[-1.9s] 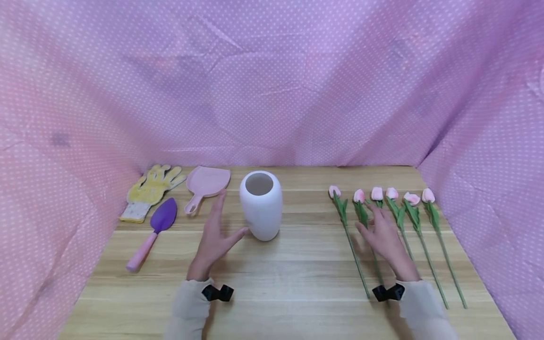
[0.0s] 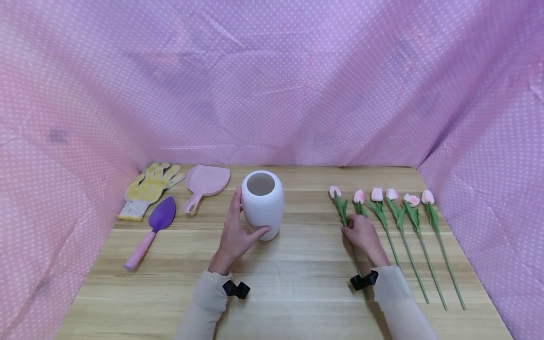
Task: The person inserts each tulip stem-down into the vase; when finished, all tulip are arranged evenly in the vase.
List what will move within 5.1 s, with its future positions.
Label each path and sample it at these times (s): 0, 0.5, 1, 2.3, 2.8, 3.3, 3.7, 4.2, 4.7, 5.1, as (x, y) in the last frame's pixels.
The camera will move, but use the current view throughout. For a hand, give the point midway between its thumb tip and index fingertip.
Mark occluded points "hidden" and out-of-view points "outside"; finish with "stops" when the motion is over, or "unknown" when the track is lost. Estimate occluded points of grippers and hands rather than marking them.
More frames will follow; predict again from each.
pink tulip with green stem: (345, 225) (345, 224) (343, 222) (369, 196) (374, 178) (371, 164) (362, 155) (341, 152) (323, 153) (310, 156)
right hand: (344, 229) (343, 228) (342, 220) (370, 192) (375, 174) (372, 160) (361, 150) (338, 147) (319, 149) (306, 151)

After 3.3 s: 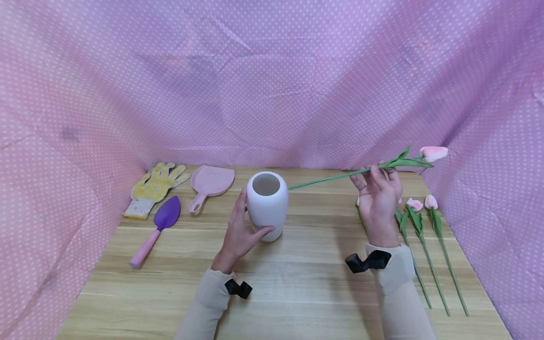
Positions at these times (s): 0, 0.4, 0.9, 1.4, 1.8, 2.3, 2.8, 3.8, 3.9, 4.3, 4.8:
pink tulip with green stem: (376, 167) (367, 158) (346, 154) (328, 154) (316, 157) (303, 156) (290, 154) (260, 171) (258, 172) (257, 182) (256, 183)
right hand: (376, 163) (366, 153) (344, 149) (325, 151) (312, 153) (298, 153) (283, 152) (254, 172) (252, 175) stops

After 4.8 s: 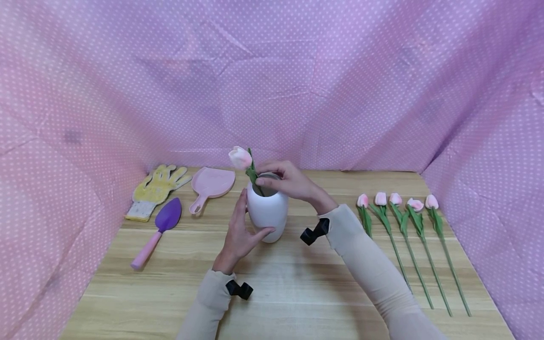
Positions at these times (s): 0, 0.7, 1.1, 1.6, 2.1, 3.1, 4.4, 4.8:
right hand: (252, 180) (255, 189) (261, 174) (295, 160) (331, 159) (372, 188) (379, 233) (374, 241)

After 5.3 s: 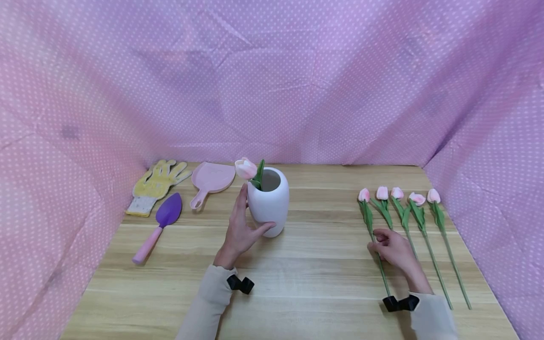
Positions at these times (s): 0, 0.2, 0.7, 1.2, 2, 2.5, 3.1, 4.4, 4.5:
pink tulip with green stem: (373, 237) (373, 237) (372, 237) (372, 237) (371, 232) (371, 228) (372, 226) (383, 212) (386, 212)
right hand: (372, 240) (372, 242) (374, 242) (373, 242) (368, 235) (368, 232) (369, 223) (379, 207) (379, 206)

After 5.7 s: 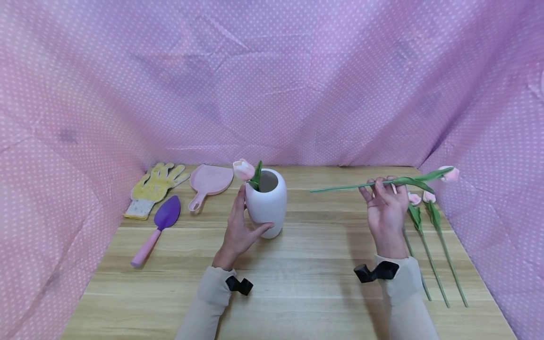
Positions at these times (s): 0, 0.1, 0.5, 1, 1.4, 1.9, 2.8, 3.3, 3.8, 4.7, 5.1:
pink tulip with green stem: (384, 182) (384, 179) (376, 164) (356, 152) (343, 149) (329, 151) (305, 149) (290, 150) (277, 154) (274, 155) (273, 156)
right hand: (384, 179) (383, 176) (372, 161) (352, 149) (336, 146) (322, 149) (298, 148) (280, 153) (269, 158) stops

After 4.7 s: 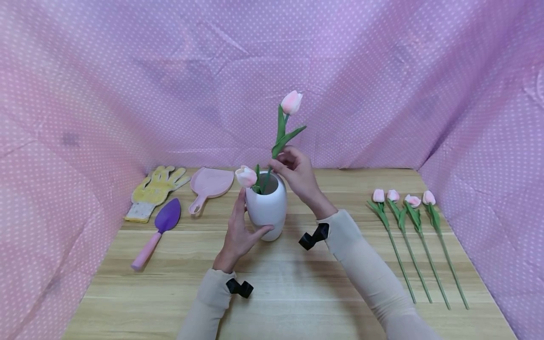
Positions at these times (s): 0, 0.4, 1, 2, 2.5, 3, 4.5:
pink tulip with green stem: (274, 158) (273, 159) (263, 170) (264, 179) stops
right hand: (269, 159) (269, 159) (257, 171) (266, 168) (297, 163) (345, 163) (402, 213)

